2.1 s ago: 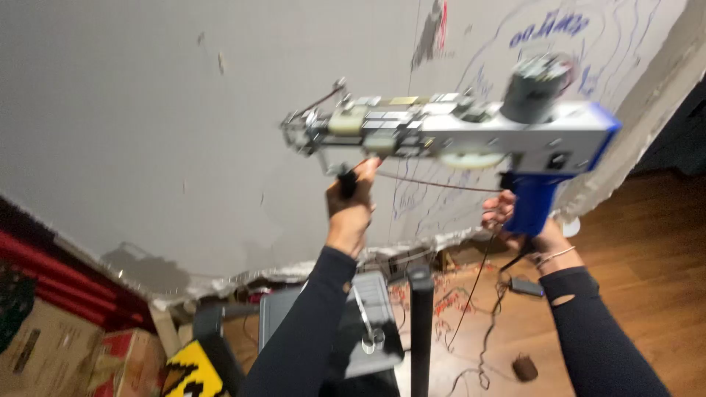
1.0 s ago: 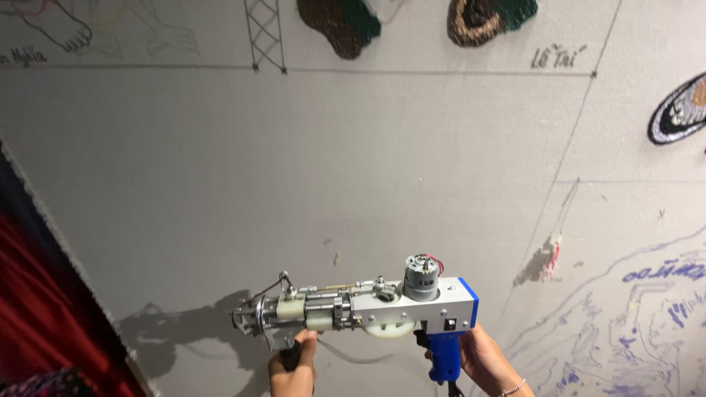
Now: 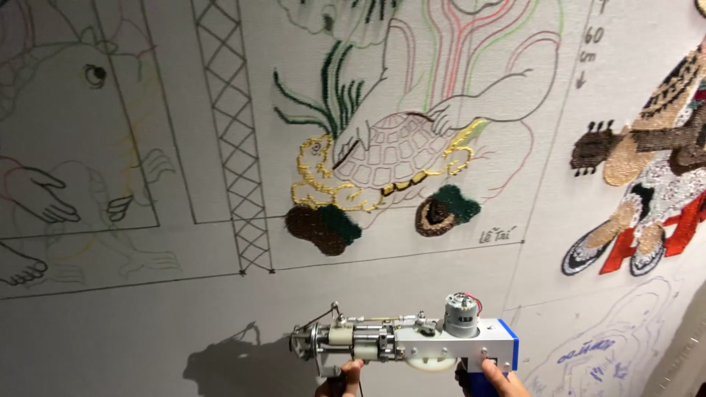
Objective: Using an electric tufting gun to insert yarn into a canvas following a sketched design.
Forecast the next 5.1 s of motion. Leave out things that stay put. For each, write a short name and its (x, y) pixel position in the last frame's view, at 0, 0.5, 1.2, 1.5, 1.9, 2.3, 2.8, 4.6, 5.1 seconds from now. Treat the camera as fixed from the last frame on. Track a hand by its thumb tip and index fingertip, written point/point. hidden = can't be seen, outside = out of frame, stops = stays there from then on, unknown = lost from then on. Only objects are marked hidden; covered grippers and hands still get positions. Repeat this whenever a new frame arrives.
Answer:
blue and silver electric tufting gun: (417, 342) (434, 324) (482, 324) (491, 336) (475, 340) (475, 346) (476, 347) (456, 336) (376, 323)
brown yarn strand: (361, 386) (382, 380) outside outside outside outside outside outside (382, 389)
left hand: (353, 370)/(354, 363) (376, 351)/(375, 356) (415, 358)/(416, 354) (420, 370)/(425, 366) (402, 373)/(408, 369) (401, 373)/(407, 372) (405, 374)/(407, 376) (399, 381)/(405, 378) (314, 354)/(325, 349)
right hand: (486, 360)/(466, 351) (512, 335)/(481, 343) (568, 339)/(520, 347) (581, 352)/(526, 370) (570, 364)/(518, 383) (567, 370)/(518, 390) (571, 373)/(521, 371) (503, 372)/(498, 367) outside

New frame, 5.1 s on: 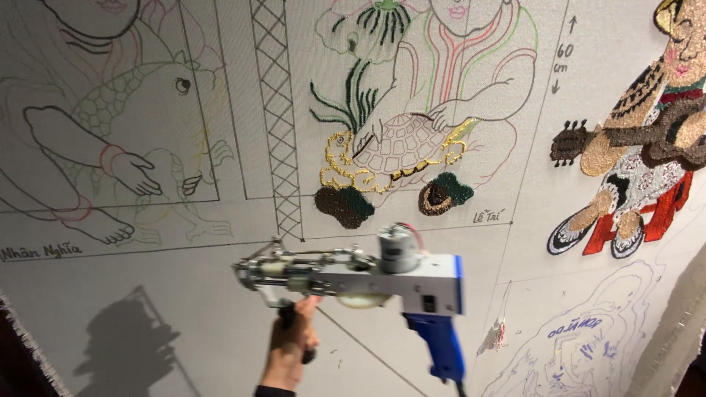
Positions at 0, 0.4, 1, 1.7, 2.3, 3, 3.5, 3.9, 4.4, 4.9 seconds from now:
blue and silver electric tufting gun: (364, 283) (343, 284) (386, 297) (452, 350) (492, 372) (507, 325) (501, 253) (491, 208) (506, 184) (525, 174)
brown yarn strand: (373, 353) (346, 354) (552, 316) outside outside (462, 366) (444, 298) (447, 259) (436, 238) (427, 239)
left hand: (312, 302)/(322, 303) (296, 306)/(307, 306) (333, 312)/(343, 313) (395, 347)/(402, 346) (434, 362)/(436, 367) (449, 318)/(449, 328) (443, 260)/(444, 269) (435, 216)/(435, 230) (432, 183)/(438, 201) (437, 172)/(441, 190)
right hand: (546, 382)/(538, 381) (620, 332)/(607, 336) (615, 246)/(601, 249) outside outside (599, 354)/(576, 348) (581, 269)/(550, 289) (567, 213)/(535, 238) (578, 207)/(542, 229) (579, 223)/(549, 242)

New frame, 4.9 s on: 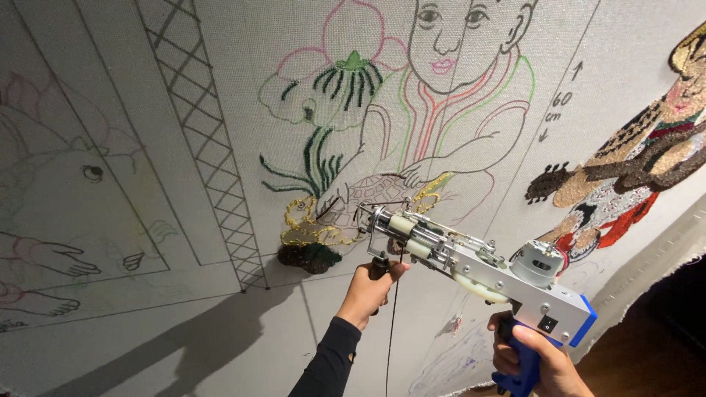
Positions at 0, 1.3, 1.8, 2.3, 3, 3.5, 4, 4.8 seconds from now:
blue and silver electric tufting gun: (480, 271) (474, 269) stops
brown yarn strand: (392, 333) (378, 336) stops
left hand: (402, 265)/(406, 271) (398, 258)/(394, 269) (396, 257)/(396, 266) (395, 258)/(393, 268) (392, 257)/(390, 268) (391, 257)/(389, 267) (390, 256)/(382, 270) (389, 259)/(381, 273)
right hand: (517, 332)/(493, 331) (504, 328)/(477, 329) (503, 329)/(475, 330) stops

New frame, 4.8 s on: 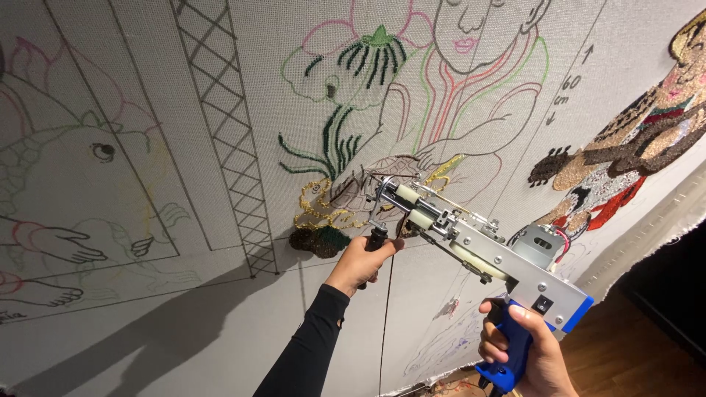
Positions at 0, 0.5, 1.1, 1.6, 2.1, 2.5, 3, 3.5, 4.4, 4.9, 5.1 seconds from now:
blue and silver electric tufting gun: (483, 249) (482, 244) (454, 241) (429, 244) (442, 250) (444, 248) (442, 246) (437, 243) stops
brown yarn strand: (386, 320) (385, 320) (374, 313) (383, 307) (384, 309) (381, 309) (375, 311) (386, 311) (382, 312) (384, 311) (388, 311)
left hand: (401, 242)/(391, 256) (400, 238)/(388, 254) (381, 227)/(366, 239) (357, 217)/(341, 218) (390, 220)/(393, 219) (392, 228)/(388, 232) (393, 231)/(385, 236) (371, 216)/(352, 225) (356, 212)/(341, 214) stops
right hand: (515, 309)/(483, 311) (513, 306)/(480, 306) (471, 296)/(444, 300) (428, 302)/(410, 305) (444, 312)/(423, 307) (445, 309)/(423, 305) (443, 307)/(422, 304) (439, 302)/(415, 302) (438, 294)/(416, 302) stops

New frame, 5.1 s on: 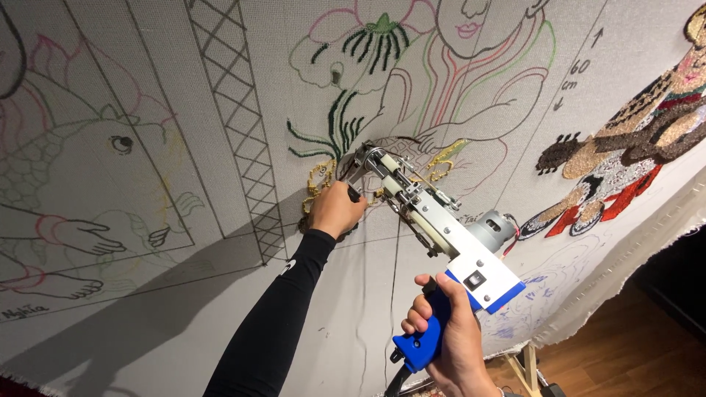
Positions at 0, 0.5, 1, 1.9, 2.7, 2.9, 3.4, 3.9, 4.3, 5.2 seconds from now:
blue and silver electric tufting gun: (442, 225) (443, 222) (444, 221) (448, 220) (449, 219) (450, 219) (451, 218) (452, 216) stops
left hand: (363, 198)/(349, 201) (363, 197)/(351, 202) (363, 197)/(352, 202) (365, 195)/(355, 202) (366, 195)/(357, 203) (366, 195)/(357, 203) (368, 193)/(358, 201) (369, 191)/(358, 198) (370, 190)/(358, 194) (373, 188)/(360, 191)
right hand: (444, 275)/(421, 282) (443, 273)/(425, 284) (445, 273)/(423, 280) (448, 271)/(430, 281) (450, 272)/(431, 279) (451, 272)/(432, 280) (452, 269)/(432, 276) (455, 269)/(435, 277) (458, 265)/(439, 276) (464, 263)/(441, 271)

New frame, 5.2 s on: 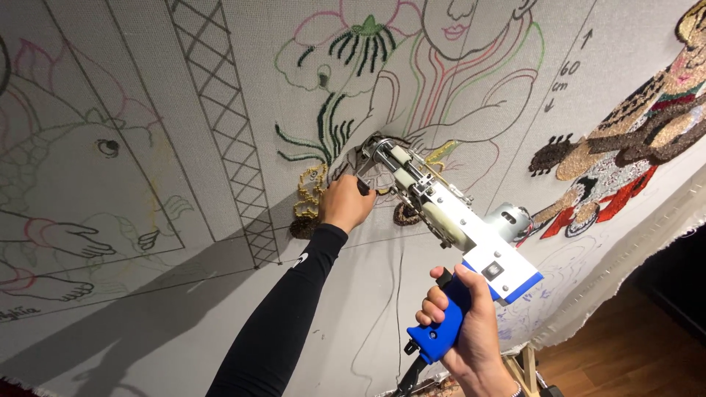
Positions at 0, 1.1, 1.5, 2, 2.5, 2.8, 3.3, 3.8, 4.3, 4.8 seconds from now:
brown yarn strand: (397, 289) (393, 290) (402, 290) (414, 281) (407, 281) (407, 279) (405, 280) (407, 281) (409, 281) (427, 275)
right hand: (461, 267)/(439, 275) (459, 267)/(434, 274) (461, 267)/(437, 275) (465, 266)/(441, 275) (468, 266)/(441, 274) (468, 268)/(442, 277) (469, 269)/(443, 277) (472, 267)/(446, 276) (475, 267)/(447, 273) (479, 266)/(451, 275)

